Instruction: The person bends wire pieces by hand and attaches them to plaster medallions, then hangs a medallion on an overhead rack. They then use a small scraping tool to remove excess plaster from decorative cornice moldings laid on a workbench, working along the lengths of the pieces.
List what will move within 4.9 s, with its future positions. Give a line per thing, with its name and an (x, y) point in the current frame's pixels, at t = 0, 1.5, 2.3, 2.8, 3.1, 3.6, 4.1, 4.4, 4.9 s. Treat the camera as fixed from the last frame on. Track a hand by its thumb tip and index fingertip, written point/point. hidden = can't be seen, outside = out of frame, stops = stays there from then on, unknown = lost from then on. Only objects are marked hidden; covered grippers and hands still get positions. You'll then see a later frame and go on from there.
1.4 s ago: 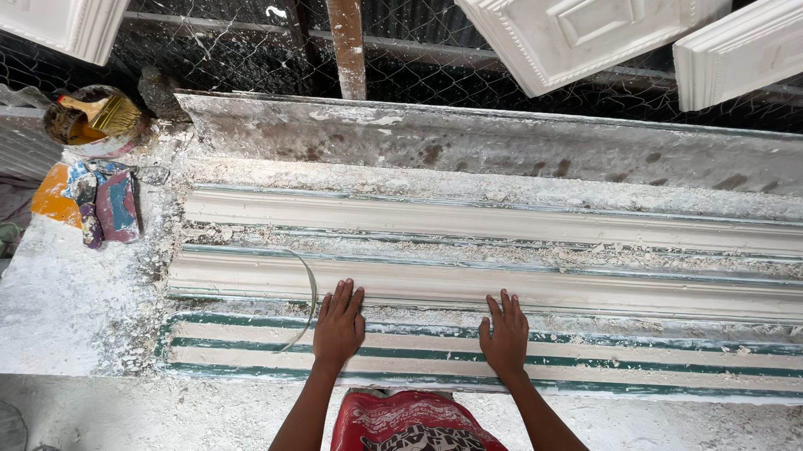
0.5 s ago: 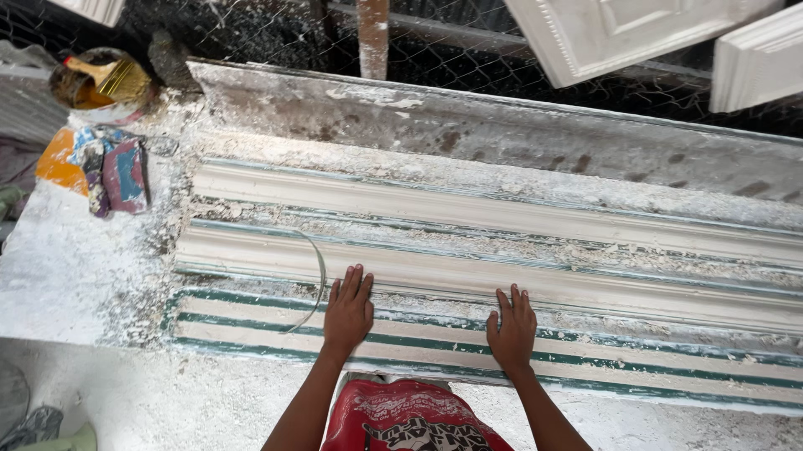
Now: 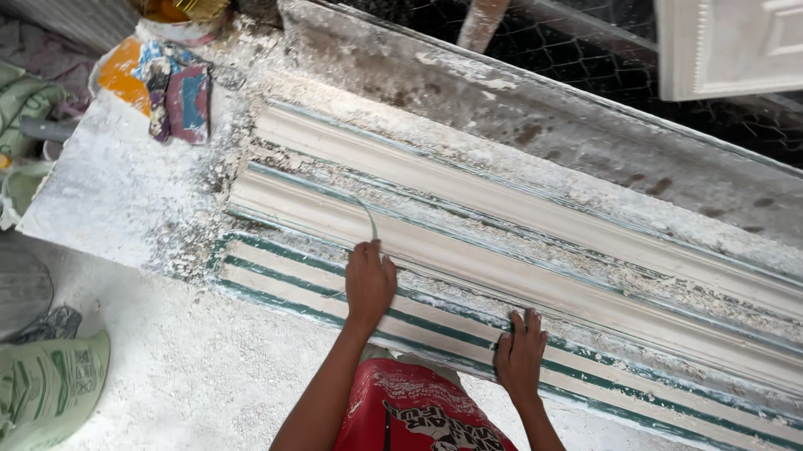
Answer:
pale green wire strip: (374, 236) (316, 302) (280, 319) (271, 315) (280, 316) (276, 314) (276, 326) (270, 325) (256, 318)
left hand: (385, 261)/(376, 245) (323, 341)/(324, 341) (275, 340)/(276, 344) (272, 340)/(274, 343) (275, 341)/(280, 347) (270, 333)/(280, 333) (266, 344)/(272, 343) (257, 343)/(264, 339) (242, 341)/(254, 334)
right hand: (505, 332)/(513, 311) (330, 310)/(343, 302) (301, 315)/(305, 310) (285, 321)/(286, 315) (291, 318)/(308, 304) (295, 319)/(308, 305) (281, 316)/(286, 311) (271, 316)/(277, 310) (272, 315)/(280, 309)

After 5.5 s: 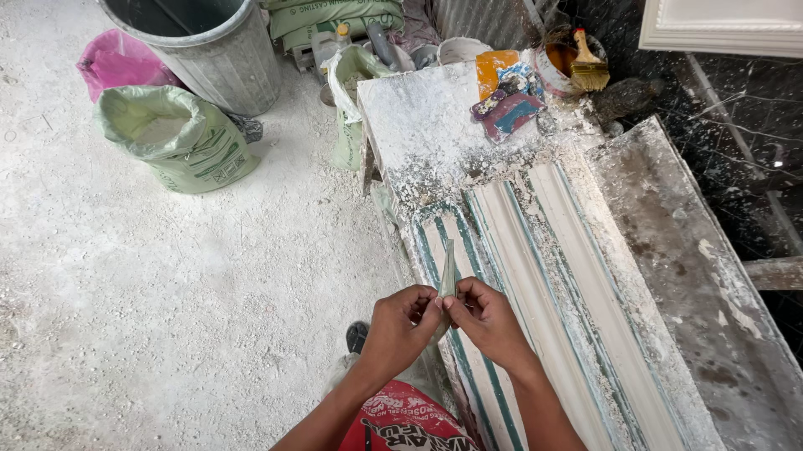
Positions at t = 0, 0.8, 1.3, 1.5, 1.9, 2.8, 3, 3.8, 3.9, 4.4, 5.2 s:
pale green wire strip: (447, 293) (568, 336) (599, 353) (566, 343) (520, 348) outside outside (544, 392) (546, 393) (546, 403) (552, 398)
thin pale green wire strand: hidden (480, 306) (512, 244) (515, 246) (534, 280) stops
thin pale green wire strand: hidden hidden hidden hidden hidden (489, 278) (515, 253) (517, 291) stops
left hand: (438, 303)/(439, 303) (448, 279)/(448, 279) (506, 234)/(510, 230) (504, 241)/(520, 225) (527, 346)/(525, 337) (484, 277)/(480, 275) (509, 254)/(504, 251) (551, 389)/(553, 380) (551, 393)/(553, 381) (550, 403)/(541, 394) (551, 403)/(548, 392)
right hand: (448, 301)/(448, 301) (556, 338)/(547, 333) (621, 353)/(610, 350) (576, 343)/(566, 334) (521, 349)/(515, 345) outside outside (544, 393)/(538, 385) (547, 396)/(541, 388) (544, 406)/(543, 396) (549, 403)/(544, 395)

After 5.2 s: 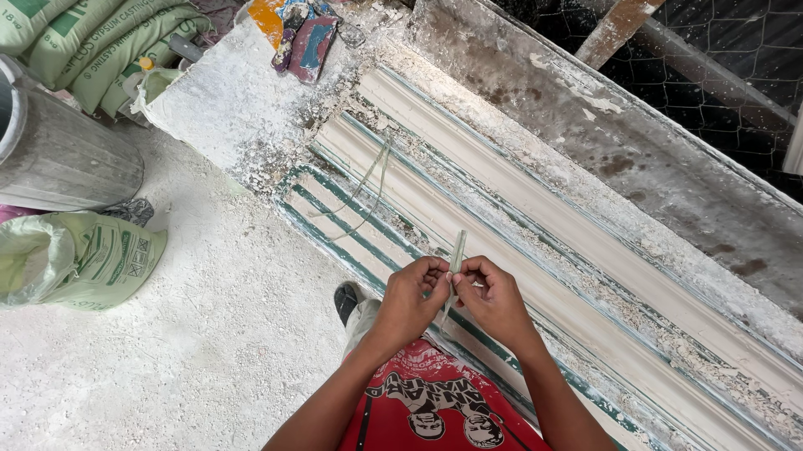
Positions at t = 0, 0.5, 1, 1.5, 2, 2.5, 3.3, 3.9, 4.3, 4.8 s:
pale green wire strip: (454, 273) (453, 269) (446, 270) (458, 272) (326, 253) (338, 274) (402, 303) (432, 270) (440, 265) (428, 258)
thin pale green wire strand: hidden hidden hidden hidden (559, 264) (384, 213) (380, 196) stops
left hand: (448, 279)/(446, 270) (448, 276)/(442, 269) (446, 274)/(434, 268) (444, 283)/(442, 277) (331, 255)/(335, 253) (349, 275)/(355, 270) (388, 300)/(407, 293) (420, 267)/(428, 278) (434, 273)/(439, 287) (408, 285)/(429, 264)
right hand: (456, 279)/(453, 275) (455, 274)/(454, 269) (452, 271)/(451, 270) (480, 257)/(474, 260) (583, 254)/(575, 259) (407, 172)/(411, 171) (462, 223)/(447, 231) (452, 241)/(430, 250) (448, 250)/(425, 246) (434, 273)/(429, 278)

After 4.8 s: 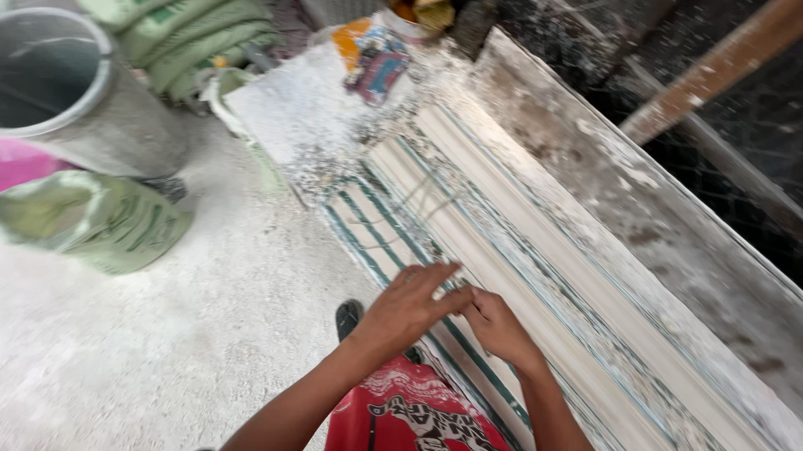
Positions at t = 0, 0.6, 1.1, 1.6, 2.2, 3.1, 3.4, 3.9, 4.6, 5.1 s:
pale green wire strip: (459, 286) (418, 280) (420, 276) (401, 272) (377, 294) (366, 244) (358, 243) (351, 256) (337, 255) (343, 253)
left hand: (440, 304)/(465, 288) (392, 284)/(397, 281) (413, 298)/(412, 296) (397, 317)/(395, 307) (369, 311)/(378, 304) (351, 234)/(354, 241) (342, 245)/(350, 240) (341, 260)/(349, 259) (330, 253)/(334, 260) (337, 257)/(347, 255)
right hand: (459, 302)/(451, 307) (457, 266)/(441, 255) (423, 282)/(408, 278) (410, 288)/(403, 287) (391, 304)/(395, 313) (375, 244)/(377, 236) (369, 245)/(373, 240) (363, 256)/(356, 247) (348, 254)/(344, 251) (352, 251)/(350, 245)

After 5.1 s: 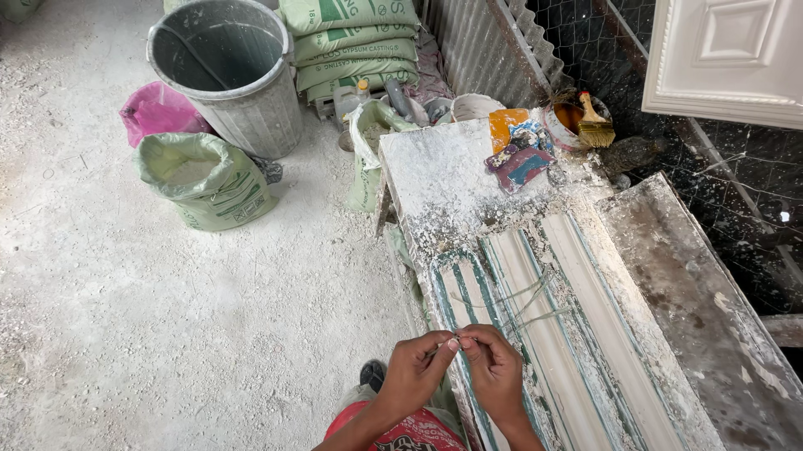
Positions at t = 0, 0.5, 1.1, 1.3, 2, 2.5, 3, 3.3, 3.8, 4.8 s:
pale green wire strip: (457, 341) (463, 346) (460, 343) (447, 331) (442, 343) (491, 364) (465, 342) (490, 370) (493, 357) (517, 366)
left hand: (455, 347)/(460, 345) (449, 353)/(454, 357) (443, 348)/(438, 366) (430, 326)/(443, 328) (432, 316)/(448, 312) (480, 393)/(479, 395) (438, 328)/(446, 328) (480, 398)/(477, 406) (464, 341)/(475, 352) (488, 369)/(499, 376)
right hand: (464, 341)/(462, 333) (454, 352)/(452, 328) (485, 341)/(477, 346) (473, 334)/(465, 331) (459, 377)/(464, 378) (504, 348)/(499, 346) (492, 358)/(496, 361) (501, 361)/(500, 361) (516, 373)/(515, 373) (536, 387)/(534, 388)

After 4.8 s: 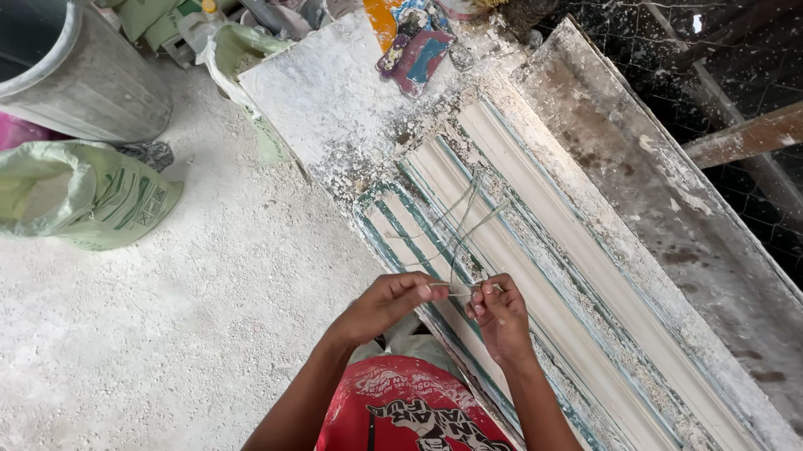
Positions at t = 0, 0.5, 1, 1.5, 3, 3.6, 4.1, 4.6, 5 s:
pale green wire strip: (452, 289) (425, 287) (418, 236) (422, 217) (425, 232) stops
thin pale green wire strand: (439, 218) (439, 218) (439, 218) (439, 218) (513, 323) (502, 327) (496, 350) (516, 324) (512, 313)
left hand: (431, 296)/(444, 297) (419, 254)/(413, 253) (418, 237)/(422, 239) (434, 240)/(425, 232) (498, 344)/(503, 356) (493, 342)/(488, 335) (473, 350)/(486, 344) (499, 329)/(496, 325) (495, 346)/(493, 339)
right hand: (485, 289)/(484, 289) (447, 307)/(447, 307) (490, 285)/(487, 272) (487, 303)/(481, 294) (522, 311)/(497, 310) (497, 313)/(480, 316) (498, 349)/(487, 344) (504, 327)/(484, 312) (500, 317)/(487, 306)

